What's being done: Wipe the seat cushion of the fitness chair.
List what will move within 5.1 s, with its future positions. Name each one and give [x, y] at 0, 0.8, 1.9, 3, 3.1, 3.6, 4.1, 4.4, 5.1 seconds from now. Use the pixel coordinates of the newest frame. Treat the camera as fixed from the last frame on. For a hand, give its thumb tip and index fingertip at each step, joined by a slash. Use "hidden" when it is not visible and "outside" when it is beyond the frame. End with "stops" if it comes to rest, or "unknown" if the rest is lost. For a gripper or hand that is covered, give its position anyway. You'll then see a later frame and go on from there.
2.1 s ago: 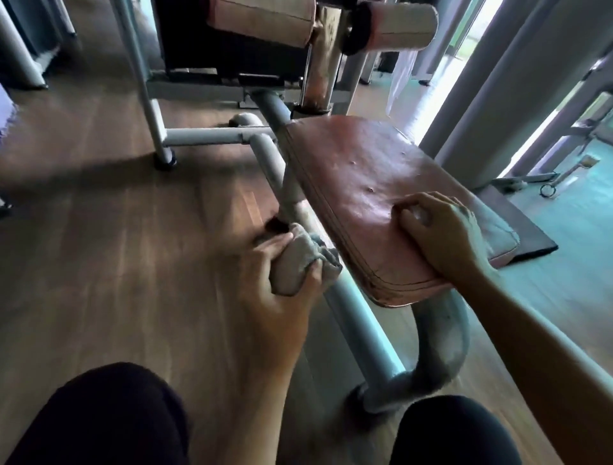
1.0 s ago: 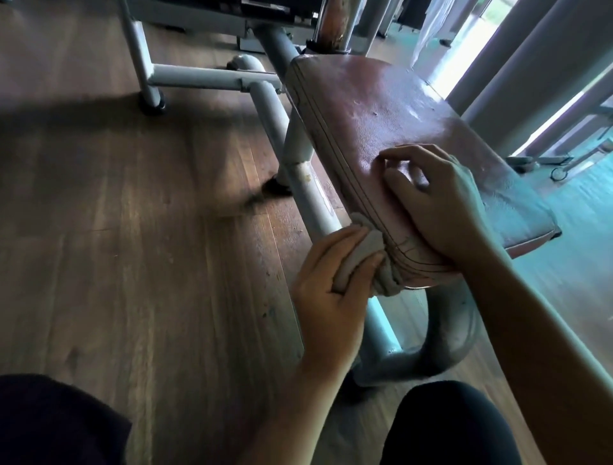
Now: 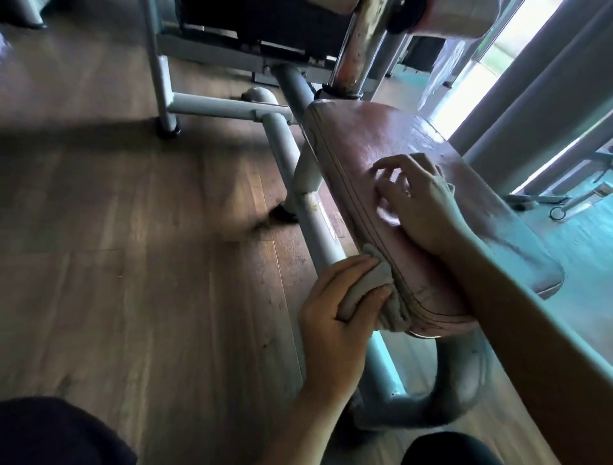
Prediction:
gray cleaning cloth: [374, 289] [350, 246] [336, 225] [329, 200] [323, 185] [316, 186] [311, 173] [307, 163] [308, 142]
left hand: [378, 288]/[375, 264] [355, 243]/[354, 223] [341, 229]/[340, 207] [332, 197]/[332, 181] [328, 182]/[327, 167] [323, 184]/[325, 168] [318, 173]/[320, 154] [314, 159]/[314, 142] [312, 139]/[313, 125]
right hand: [384, 173]/[372, 167] [384, 172]/[372, 165] [361, 143]/[351, 132] [359, 143]/[352, 131] [358, 142]/[353, 126] [352, 125]/[346, 117] [350, 120]/[342, 108] stops

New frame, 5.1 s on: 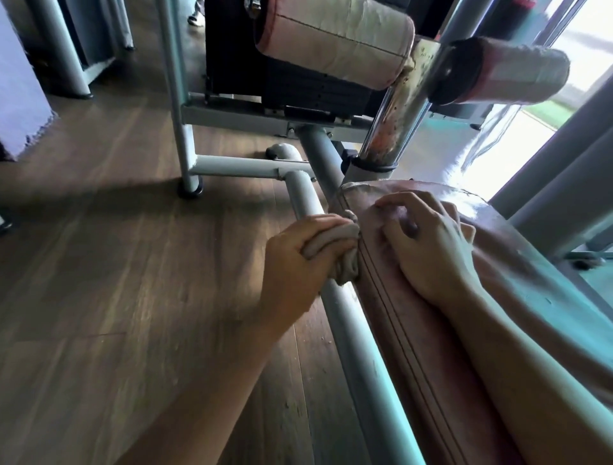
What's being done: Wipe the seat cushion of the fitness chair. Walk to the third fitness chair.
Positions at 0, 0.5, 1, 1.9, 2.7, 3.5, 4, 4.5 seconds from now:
gray cleaning cloth: [336, 244] [340, 241] [461, 288] [602, 438] [554, 411] hidden hidden hidden
left hand: [341, 241]/[342, 223] [359, 234]/[361, 222] [448, 302]/[479, 247] [496, 286]/[479, 291] [479, 318]/[469, 309] unknown
right hand: [390, 216]/[376, 203] [404, 230]/[391, 216] [584, 380]/[569, 354] [609, 383]/outside [540, 361]/[542, 341] unknown

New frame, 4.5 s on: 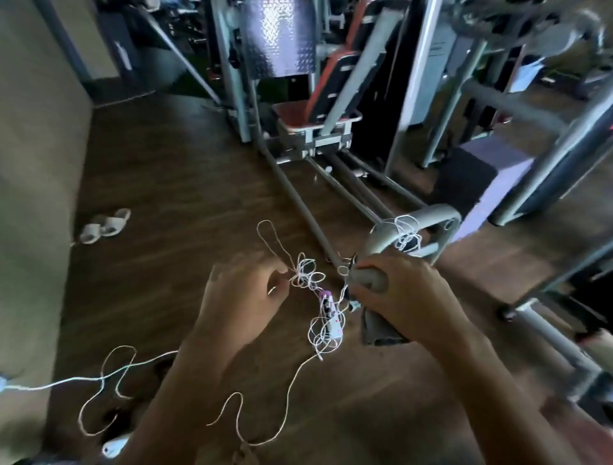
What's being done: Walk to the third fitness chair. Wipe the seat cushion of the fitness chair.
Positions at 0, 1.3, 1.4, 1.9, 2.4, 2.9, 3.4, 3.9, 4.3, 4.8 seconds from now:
gray cleaning cloth: [374, 302] [226, 119] [228, 110] [228, 66] [247, 55] [269, 49] [277, 71] [279, 100] [288, 111] [293, 112]
left hand: [284, 280]/[284, 275] [180, 110]/[180, 111] [182, 100]/[182, 101] [201, 60]/[201, 61] [232, 46]/[232, 47] [258, 39]/[259, 41] [278, 66]/[279, 70] [294, 99]/[296, 101] stops
right hand: [346, 286]/[352, 270] [212, 113]/[216, 112] [216, 104]/[219, 104] [220, 60]/[223, 62] [242, 50]/[245, 50] [267, 45]/[268, 45] [278, 68]/[283, 70] [278, 99]/[284, 99] [290, 110]/[292, 109] [295, 109]/[298, 110]

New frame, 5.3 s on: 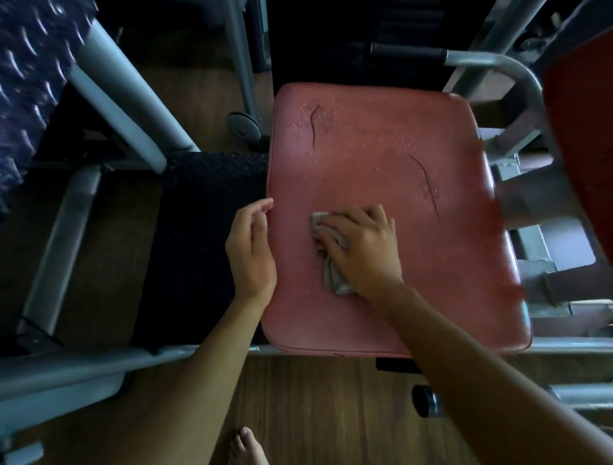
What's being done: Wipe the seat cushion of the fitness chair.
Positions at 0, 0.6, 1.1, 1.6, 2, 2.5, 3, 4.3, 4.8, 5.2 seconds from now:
gray cleaning cloth: [332, 254] [334, 288] [450, 316] [505, 278] [527, 296] [516, 293] [509, 279] [497, 215] [482, 183] [477, 176]
left hand: [258, 213]/[271, 202] [288, 223]/[301, 214] [358, 223]/[353, 211] [363, 227]/[351, 212] [360, 228]/[350, 212] [360, 229]/[352, 212] [359, 229]/[352, 213] [360, 227]/[354, 213] [382, 196]/[375, 180] [380, 197]/[373, 181]
right hand: [323, 231]/[323, 222] [326, 271]/[322, 258] [438, 297]/[429, 286] [496, 277]/[498, 242] [524, 275]/[522, 253] [505, 273]/[517, 256] [503, 255]/[514, 247] [496, 208]/[506, 185] [486, 172]/[489, 160] [483, 162]/[489, 153]

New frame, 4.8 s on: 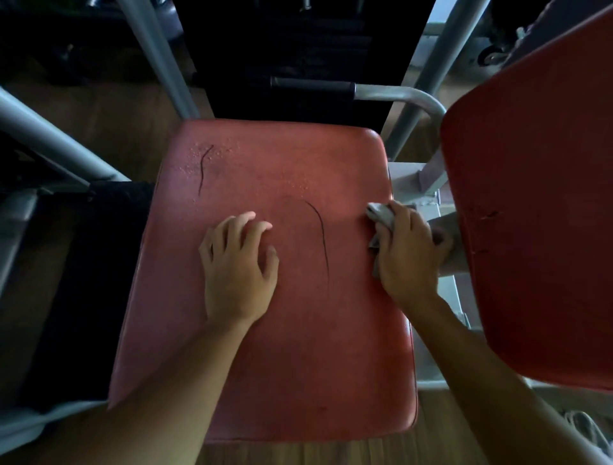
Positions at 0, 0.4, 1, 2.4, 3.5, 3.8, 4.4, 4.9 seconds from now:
gray cleaning cloth: [381, 233] [383, 223] [382, 170] [377, 159] [312, 250] [336, 202] [325, 143] [295, 224]
left hand: [267, 249]/[263, 231] [266, 250]/[263, 232] [268, 251]/[264, 231] [269, 252]/[264, 231] [203, 242]/[214, 228] [201, 241]/[213, 229] [195, 235]/[203, 227] [197, 237]/[201, 228]
right hand: [382, 223]/[391, 206] [385, 208]/[397, 196] [386, 153]/[394, 158] [376, 137]/[389, 144] [278, 261]/[284, 246] [304, 200]/[311, 190] [296, 140]/[304, 134] [345, 204]/[341, 186]

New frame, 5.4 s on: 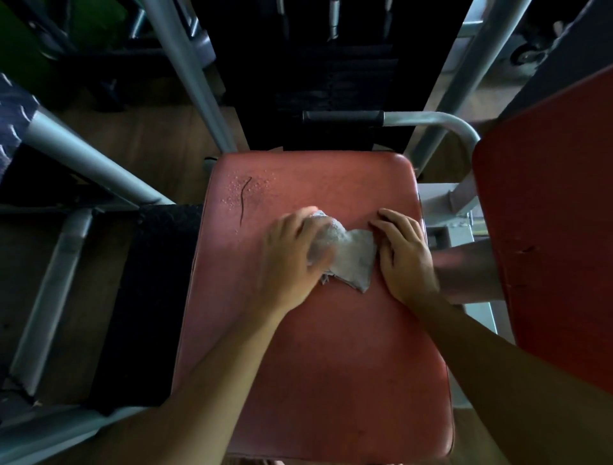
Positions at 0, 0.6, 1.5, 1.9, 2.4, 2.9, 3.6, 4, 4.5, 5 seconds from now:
gray cleaning cloth: [340, 250] [243, 277] [264, 183] [274, 177] [250, 166] [262, 212] [264, 150] [255, 151] [316, 158] [332, 159]
left hand: [332, 248]/[327, 227] [256, 279]/[259, 260] [282, 173]/[273, 156] [289, 169]/[280, 148] [262, 179]/[266, 167] [285, 221]/[281, 207] [275, 146]/[282, 142] [266, 147]/[272, 143] [324, 159]/[331, 141] [343, 158]/[345, 142]
right hand: [385, 237]/[375, 221] [343, 225]/[350, 206] [334, 223]/[342, 200] stops

